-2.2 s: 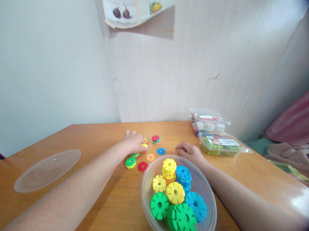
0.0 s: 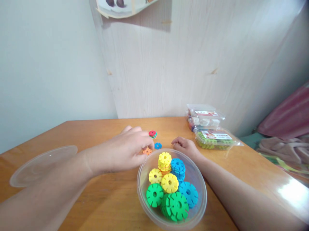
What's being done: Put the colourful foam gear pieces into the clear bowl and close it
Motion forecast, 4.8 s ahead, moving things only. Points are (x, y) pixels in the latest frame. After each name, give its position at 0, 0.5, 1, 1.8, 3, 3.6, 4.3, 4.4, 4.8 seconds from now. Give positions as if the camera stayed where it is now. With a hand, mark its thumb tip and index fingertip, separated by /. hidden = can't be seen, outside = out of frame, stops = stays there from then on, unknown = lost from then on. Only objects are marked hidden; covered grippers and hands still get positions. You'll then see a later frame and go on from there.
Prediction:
yellow gear piece: (140, 142) (140, 142) (140, 142) (140, 141) (155, 176) stops
left hand: (145, 154)/(150, 154) (143, 145)/(137, 141) (142, 144)/(137, 143) (139, 143)/(136, 145) (153, 160)/(147, 172) (129, 135)/(131, 136) (129, 141)/(127, 139) stops

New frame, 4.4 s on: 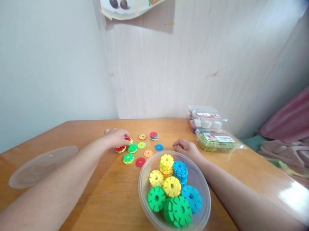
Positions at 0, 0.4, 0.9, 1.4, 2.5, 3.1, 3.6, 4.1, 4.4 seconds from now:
green gear piece: (128, 158) (128, 158) (128, 158) (130, 158) (129, 158) (158, 192) (158, 198) stops
left hand: (130, 142)/(128, 140) (130, 142)/(128, 140) (131, 141)/(127, 138) (128, 158)/(132, 154) (126, 163)/(126, 158) (158, 211)/(161, 188) (132, 153)/(133, 151) (131, 153)/(136, 146) (132, 152)/(135, 147)

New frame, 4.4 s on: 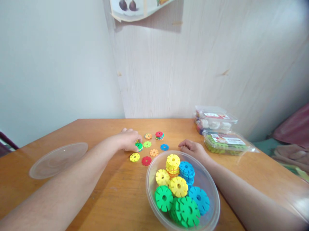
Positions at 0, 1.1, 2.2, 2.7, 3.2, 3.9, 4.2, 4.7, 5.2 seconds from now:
green gear piece: (139, 146) (164, 196) (164, 196) hidden hidden hidden hidden hidden hidden
green gear piece: hidden (140, 149) (142, 141) (163, 191) (162, 195) (162, 195) (162, 195) (162, 195) hidden
lime green gear piece: (147, 144) (147, 144) (147, 144) (147, 144) (147, 144) (148, 144) (146, 144) (152, 152) (163, 196)
left hand: (138, 151)/(141, 145) (153, 160)/(153, 156) (145, 148)/(143, 141) (170, 207)/(167, 186) (141, 139)/(142, 137) (147, 148)/(146, 144) (145, 143)/(145, 141) (153, 148)/(150, 147) (159, 182)/(162, 188)

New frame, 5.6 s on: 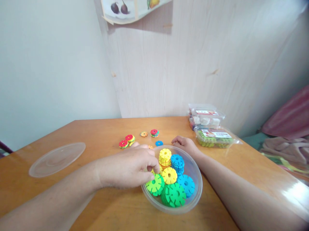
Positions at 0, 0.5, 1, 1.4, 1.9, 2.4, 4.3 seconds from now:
left hand: (152, 176)/(159, 180) (157, 181)/(164, 182) (131, 141)/(133, 140) (120, 128)/(119, 133) (106, 127)/(109, 135) (107, 131)/(108, 138) (113, 132)/(114, 138)
right hand: (175, 144)/(173, 145) (175, 144)/(173, 145) (175, 145)/(173, 145) (176, 144)/(173, 145) (177, 132)/(177, 133) (136, 146)/(138, 143) (145, 151)/(149, 150)

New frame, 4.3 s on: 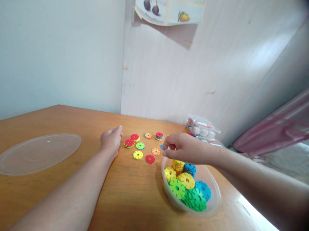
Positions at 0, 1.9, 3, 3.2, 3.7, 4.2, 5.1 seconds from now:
lime green gear piece: (140, 146) (140, 146) (155, 150) (173, 167) (177, 187) stops
right hand: (165, 153)/(166, 153) (156, 151)/(155, 148) (159, 158)/(159, 151) (179, 177)/(176, 168) (176, 166)/(171, 160) (136, 160)/(141, 153) (136, 163)/(141, 159)

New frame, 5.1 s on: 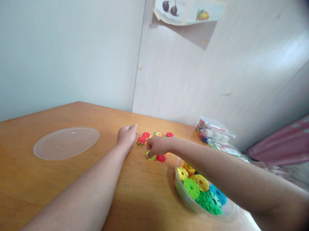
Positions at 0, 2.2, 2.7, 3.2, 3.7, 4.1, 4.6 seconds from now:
lime green gear piece: (151, 155) (209, 201) stops
orange gear piece: (158, 134) (158, 134) (158, 134) (158, 134) (158, 134) (171, 138) (183, 170)
right hand: (148, 160)/(152, 156) (219, 187)/(223, 192) (179, 146)/(175, 145) (162, 138)/(160, 133) (159, 139)/(158, 133) (172, 145)/(170, 138) (189, 168)/(185, 158)

